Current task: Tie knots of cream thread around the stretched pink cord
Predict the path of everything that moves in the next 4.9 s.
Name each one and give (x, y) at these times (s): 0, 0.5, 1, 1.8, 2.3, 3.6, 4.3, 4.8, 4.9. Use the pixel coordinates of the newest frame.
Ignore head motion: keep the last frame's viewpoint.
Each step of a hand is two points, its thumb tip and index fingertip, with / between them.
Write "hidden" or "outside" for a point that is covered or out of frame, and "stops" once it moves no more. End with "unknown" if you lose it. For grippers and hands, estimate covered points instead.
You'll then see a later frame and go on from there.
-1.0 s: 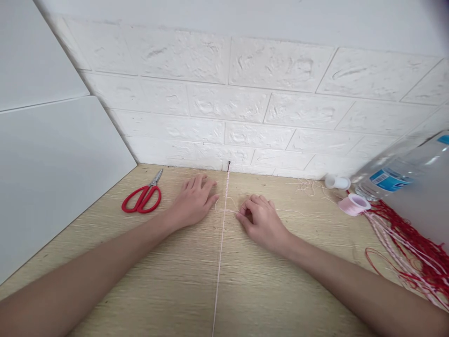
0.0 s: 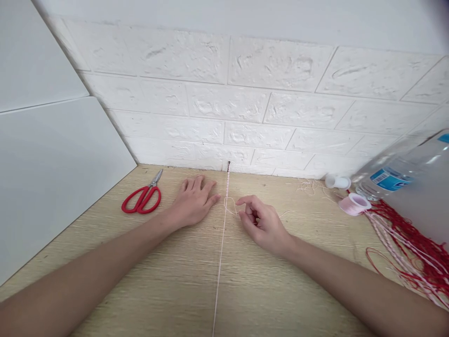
cream thread: (230, 207) (229, 206) (229, 204) (228, 203) (228, 200) (226, 199) (226, 198) (224, 203) (225, 204)
left hand: (218, 195)/(215, 184) (216, 199)/(210, 206) (216, 196)/(215, 194) (217, 200)/(214, 204) (214, 197)/(212, 196) (218, 201)/(211, 208) (216, 206)/(209, 211) (222, 220)/(213, 226) (225, 224)/(214, 230)
right hand: (243, 216)/(237, 208) (241, 214)/(235, 205) (241, 212)/(237, 208) (238, 211)/(238, 216) (242, 207)/(241, 202) (235, 203)/(238, 208) (236, 202)/(236, 204) (229, 204)/(238, 217) (228, 205)/(237, 220)

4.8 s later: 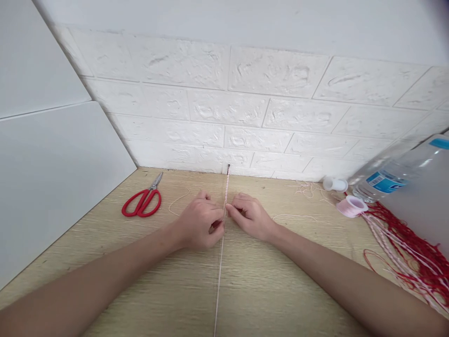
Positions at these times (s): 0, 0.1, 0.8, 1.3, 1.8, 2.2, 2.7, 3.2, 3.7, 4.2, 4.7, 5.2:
cream thread: (224, 206) (225, 207) (224, 207) (226, 212) (226, 209) (227, 215) (244, 208) (240, 211) (237, 206) (238, 207) (235, 207) (228, 203)
left hand: (222, 223)/(213, 229) (225, 226)/(215, 233) (226, 227)/(218, 235) (237, 249)/(244, 255) (224, 214)/(234, 199) (226, 217)/(235, 199) (222, 210)/(209, 219) (223, 210)/(212, 219) (224, 210)/(213, 218) (223, 207)/(214, 216) (222, 204)/(213, 215) (215, 213)/(214, 217)
right hand: (229, 207)/(239, 220) (228, 207)/(238, 222) (226, 215)/(235, 222) (224, 219)/(235, 224) (237, 218)/(231, 219) (241, 216)/(235, 219) (278, 213)/(276, 219) (284, 218)/(281, 214) (249, 203)/(259, 206) (269, 216)/(260, 210) (250, 206)/(247, 199) (238, 203)/(238, 207)

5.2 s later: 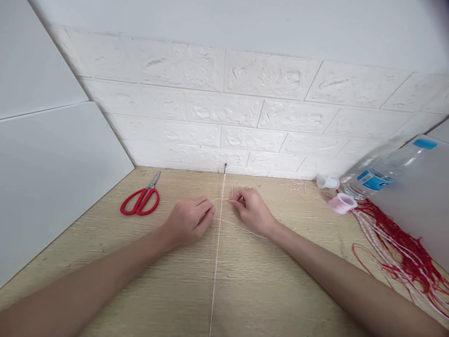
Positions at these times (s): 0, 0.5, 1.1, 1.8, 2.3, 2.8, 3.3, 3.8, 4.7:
cream thread: (224, 201) (222, 212) (221, 225) (222, 227) (222, 220) (222, 223) (222, 223) (222, 220) (213, 213)
left hand: (212, 211)/(211, 215) (211, 210)/(209, 213) (211, 210)/(208, 214) (211, 210)/(209, 214) (215, 213)/(210, 216) (216, 217)/(211, 218) (220, 222)/(218, 219) (218, 213)/(213, 218) (188, 176)/(184, 182)
right hand: (234, 201)/(234, 205) (234, 223)/(228, 208) (233, 237)/(221, 222) (237, 239)/(224, 233) (232, 232)/(220, 210) (230, 229)/(225, 212) (223, 224)/(226, 211) (224, 226)/(228, 223) (226, 221)/(234, 227)

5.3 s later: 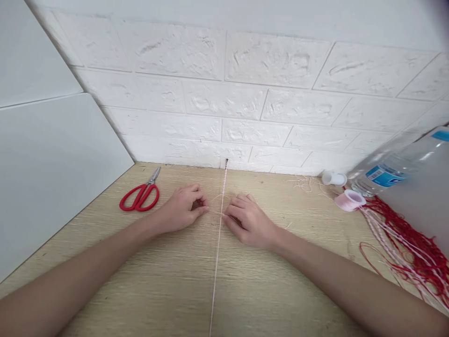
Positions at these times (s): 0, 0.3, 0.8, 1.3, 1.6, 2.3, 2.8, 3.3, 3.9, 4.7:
cream thread: (217, 212) (216, 209) (215, 207) (215, 205) (218, 206) (221, 204) (222, 201) (222, 201) (222, 200) (222, 197)
left hand: (209, 207)/(205, 210) (205, 200)/(200, 204) (199, 194)/(194, 198) (197, 190)/(196, 189) (205, 193)/(203, 194) (198, 189)/(196, 189) (200, 189)/(199, 188) (209, 201)/(209, 204) (212, 201)/(212, 203) (212, 198)/(208, 203)
right hand: (226, 218)/(234, 225) (227, 216)/(234, 223) (228, 215)/(235, 223) (228, 215)/(231, 210) (228, 216)/(237, 220) (235, 218)/(249, 226) (236, 209)/(234, 205) (236, 211)/(236, 214) (231, 206)/(232, 209) (233, 201)/(239, 210)

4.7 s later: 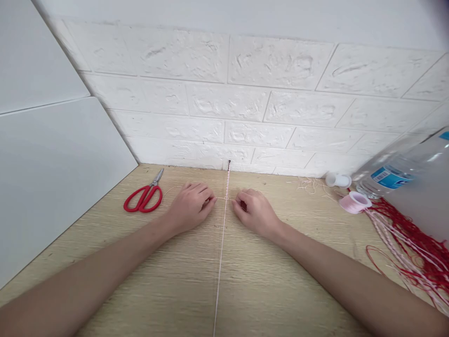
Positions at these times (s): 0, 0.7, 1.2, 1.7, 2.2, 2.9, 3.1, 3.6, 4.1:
cream thread: (225, 198) (226, 198) (226, 199) (226, 198) (227, 197) (226, 212) (226, 213) (226, 212) (231, 212)
left hand: (215, 199)/(210, 204) (212, 200)/(207, 207) (213, 201)/(206, 208) (216, 202)/(205, 211) (219, 206)/(203, 215) (221, 232)/(228, 240) (219, 230)/(227, 236) (217, 220)/(231, 207) (216, 215)/(219, 216)
right hand: (236, 202)/(242, 211) (240, 202)/(245, 210) (240, 202)/(245, 209) (240, 195)/(251, 212) (237, 204)/(232, 195) (232, 220)/(223, 227) (228, 224)/(227, 231) (234, 232)/(222, 236) (251, 212)/(244, 220)

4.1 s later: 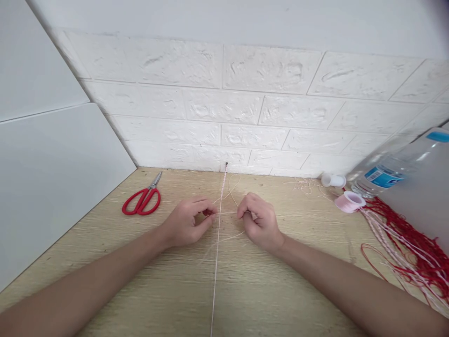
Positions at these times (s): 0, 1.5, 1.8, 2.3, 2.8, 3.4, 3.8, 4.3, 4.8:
cream thread: (229, 213) (226, 216) (226, 216) (227, 216) (221, 224) stops
left hand: (213, 217)/(217, 218) (214, 210)/(205, 220) (215, 210)/(204, 220) (215, 210)/(205, 220) (216, 211)/(206, 221) (215, 211)/(207, 221) (217, 214)/(213, 219) (218, 226)/(214, 228) (221, 223)/(220, 228)
right hand: (248, 213)/(241, 221) (238, 204)/(234, 201) (237, 204)/(237, 205) (239, 213)/(238, 203) (238, 244)/(216, 232) (234, 240)/(216, 228) (231, 234)/(214, 223) (228, 231)/(216, 221) (229, 231)/(215, 219)

